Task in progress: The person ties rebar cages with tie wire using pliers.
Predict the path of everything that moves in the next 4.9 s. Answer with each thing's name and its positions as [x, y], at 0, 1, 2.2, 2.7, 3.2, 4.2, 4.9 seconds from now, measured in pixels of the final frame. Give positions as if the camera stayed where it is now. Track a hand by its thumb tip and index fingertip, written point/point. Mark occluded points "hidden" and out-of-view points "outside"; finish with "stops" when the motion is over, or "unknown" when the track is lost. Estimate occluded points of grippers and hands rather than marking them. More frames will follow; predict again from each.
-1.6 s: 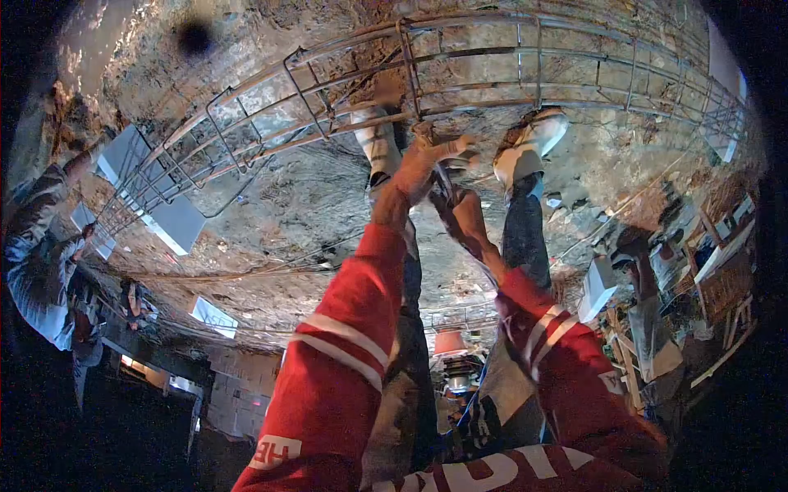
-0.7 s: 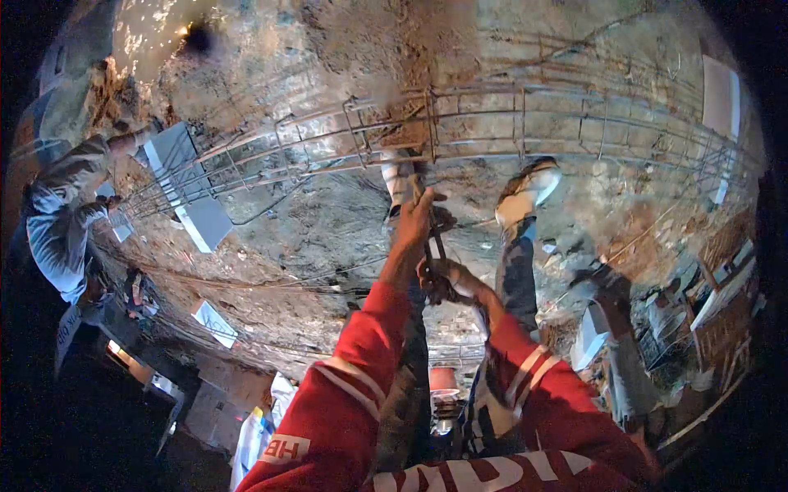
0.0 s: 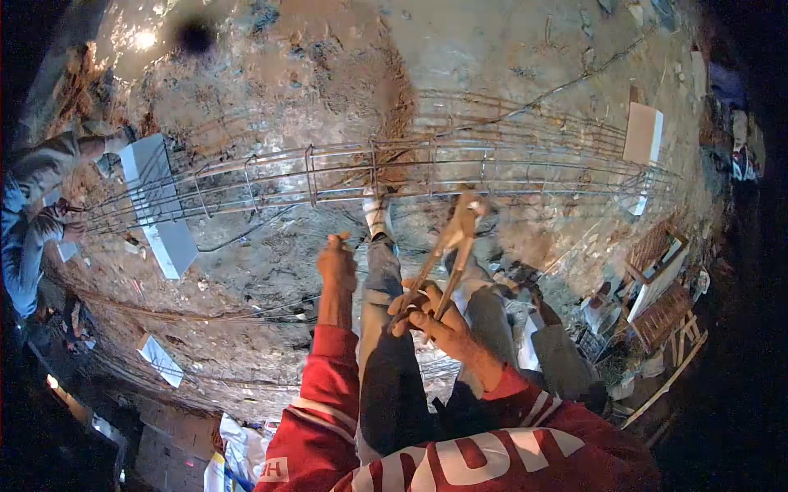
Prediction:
long metal pliers: [446, 252] [495, 180] [464, 182] [465, 184] [458, 176] stops
thin tie wire: [340, 237] [372, 228] [370, 179] [369, 183] [359, 191] [279, 292] [326, 204]
left hand: [331, 232]/[346, 233] [371, 231]/[382, 230] [379, 187]/[373, 181] [375, 183]/[365, 183] [315, 178]/[329, 194] [265, 295]/[261, 287] [315, 199]/[306, 192]
right hand: [414, 315]/[404, 286] [502, 185]/[496, 185] [470, 205]/[471, 185] [474, 205]/[470, 187] [394, 227]/[385, 207] [311, 291]/[316, 292] [333, 220]/[332, 224]

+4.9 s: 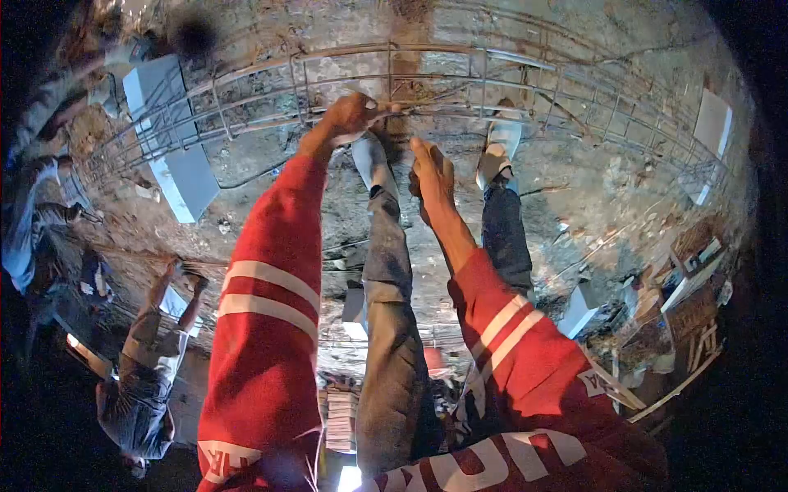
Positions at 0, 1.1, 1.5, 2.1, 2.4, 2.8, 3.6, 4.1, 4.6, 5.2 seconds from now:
thin tie wire: [404, 121] hidden hidden hidden [462, 159] [462, 120] [467, 120] [471, 120] [479, 113] [483, 114]
left hand: [388, 114]/[372, 105] [390, 55]/[386, 76] [392, 63]/[386, 77] [475, 109]/[464, 86] [481, 114]/[475, 91] [459, 111]/[454, 105] [464, 114]/[467, 109] [476, 116]/[468, 112] [482, 124]/[471, 102] [480, 125]/[469, 106]
right hand: [418, 141]/[413, 148] [428, 117]/[424, 128] [439, 120]/[431, 121] [501, 180]/[493, 173] [473, 167]/[464, 165] [466, 137]/[458, 132] [473, 128]/[465, 127] [474, 128]/[465, 130] [490, 109]/[494, 110] [489, 110]/[491, 113]

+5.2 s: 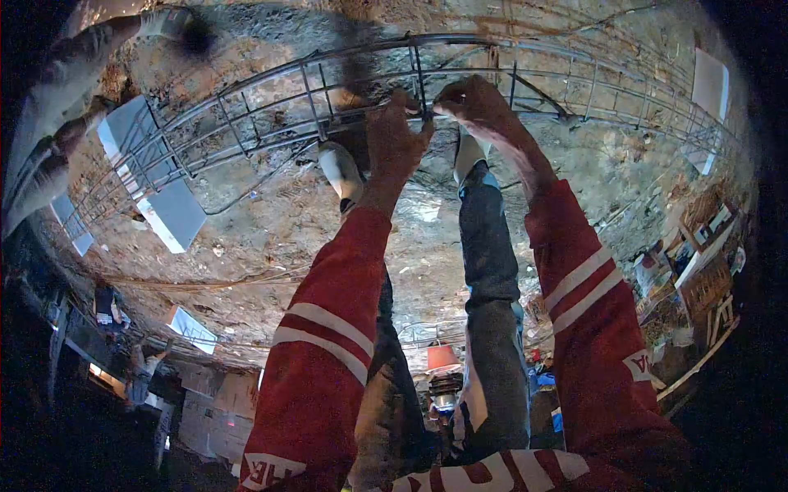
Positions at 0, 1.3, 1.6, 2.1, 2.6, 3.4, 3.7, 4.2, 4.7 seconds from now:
long metal pliers: [542, 96] [542, 96] [542, 96] [542, 96] [542, 96] [542, 96] [542, 96] [542, 96] [579, 120]
thin tie wire: [430, 112] [431, 118] [426, 117] [427, 135] [422, 149] [429, 134] stops
left hand: [429, 124]/[412, 106] [427, 123]/[411, 109] [428, 124]/[415, 116] [430, 127]/[417, 122] [426, 153]/[422, 131] [417, 128]/[433, 132] [428, 134]/[419, 142] [417, 132]/[429, 142] [423, 140]/[418, 151]
right hand: [434, 107]/[441, 109] [444, 137]/[445, 126] [438, 126]/[439, 111] [431, 160]/[429, 148] [425, 176]/[423, 173] [444, 132]/[449, 134] [455, 172]/[451, 170] [536, 148]/[560, 140] [637, 142]/[632, 129]

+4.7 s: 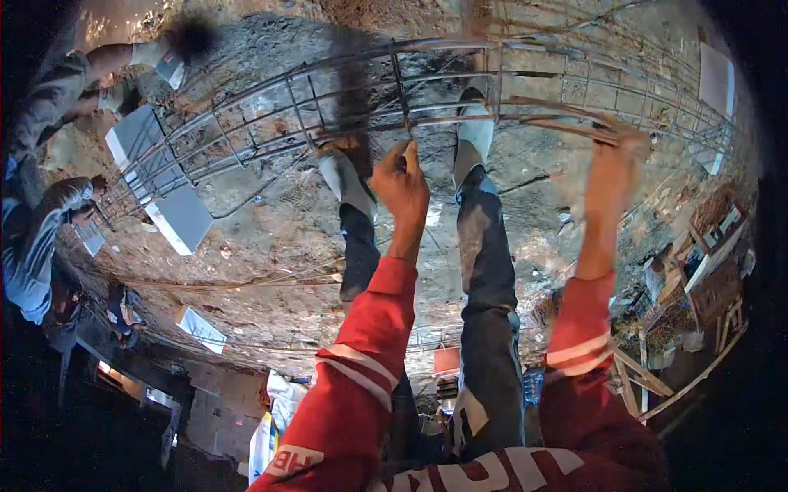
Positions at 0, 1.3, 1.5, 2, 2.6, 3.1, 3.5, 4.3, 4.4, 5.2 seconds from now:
long metal pliers: [569, 121] [429, 176] [415, 191] [418, 187] [429, 171] [428, 160] [418, 195] [431, 188] [428, 188] [556, 136]
thin tie wire: [411, 140] [393, 189] hidden hidden hidden hidden hidden hidden hidden hidden
left hand: [410, 147]/[407, 157] [422, 109]/[403, 98] [408, 105]/[395, 95] [410, 106]/[396, 94] [419, 113]/[406, 98] [419, 106]/[403, 90] [422, 118]/[404, 95] [437, 141]/[446, 134] [436, 143]/[447, 142] [377, 209]/[397, 215]
right hand: [633, 142]/[628, 128] [412, 181]/[428, 166] [393, 178]/[393, 168] [415, 192]/[415, 190] [442, 201]/[448, 172] [420, 170]/[428, 160] [416, 214]/[403, 205] [429, 212]/[435, 214] [413, 215]/[416, 219] [543, 168]/[557, 153]

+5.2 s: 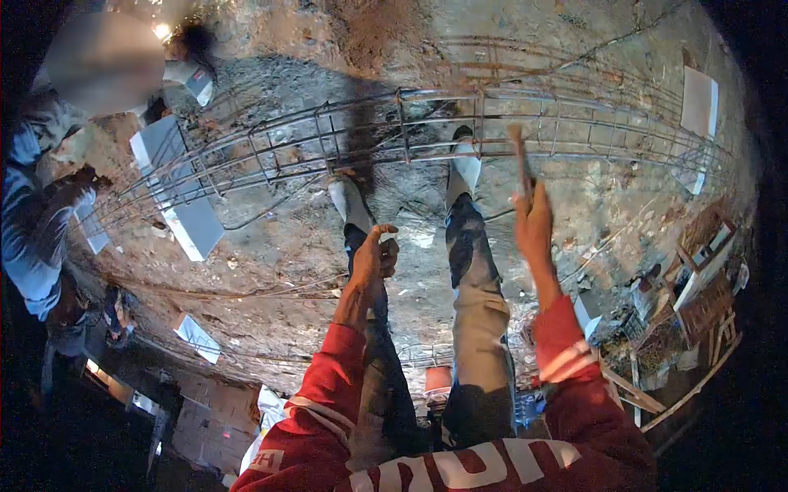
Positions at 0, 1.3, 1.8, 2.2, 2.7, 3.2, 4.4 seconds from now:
long metal pliers: [524, 170] [544, 135] stops
left hand: [381, 226]/[397, 232] [313, 169]/[306, 163] [335, 156]/[334, 154] [328, 172]/[324, 169] [336, 178]/[327, 169] [334, 179]/[329, 177] [333, 175]/[328, 179]
right hand: [514, 195]/[528, 183] [349, 188]/[347, 185] [341, 177]/[338, 177] [347, 184]/[358, 183] [347, 175]/[353, 176] [341, 153]/[346, 147] [352, 181]/[354, 167]

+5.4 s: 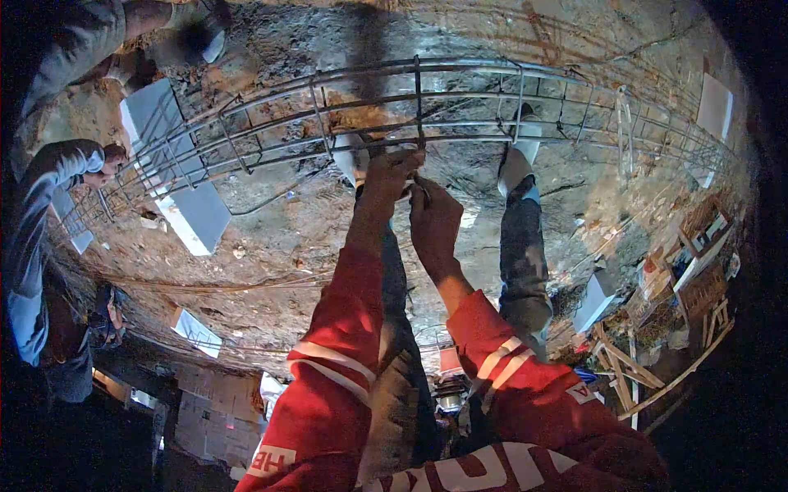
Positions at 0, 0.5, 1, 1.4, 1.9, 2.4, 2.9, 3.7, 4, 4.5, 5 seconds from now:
long metal pliers: [625, 129] [625, 129] [625, 129] [625, 129] [625, 129] [625, 129] [622, 118] [443, 184] [438, 181] [442, 186] [435, 182]
thin tie wire: [416, 169] [424, 154] [419, 162] [423, 152] [429, 152] [416, 152] [415, 157] [405, 186] [404, 178] [457, 150] hidden
left hand: [421, 154]/[422, 156] [424, 164]/[437, 157] [423, 174]/[438, 171] [443, 180]/[452, 175] [418, 160]/[426, 160] [418, 167]/[421, 154] [420, 162]/[403, 164] [439, 113]/[412, 114] [427, 129]/[420, 120] [424, 130]/[410, 120] [418, 125]/[412, 126]
right hand: [418, 185]/[416, 177] [423, 186]/[426, 180] [414, 189]/[422, 189] [404, 179]/[413, 179] [451, 161]/[452, 158] [543, 161]/[547, 155] [618, 125]/[633, 109] [450, 205]/[442, 167] [430, 194]/[437, 184] [448, 205]/[460, 188] [445, 216]/[446, 193]

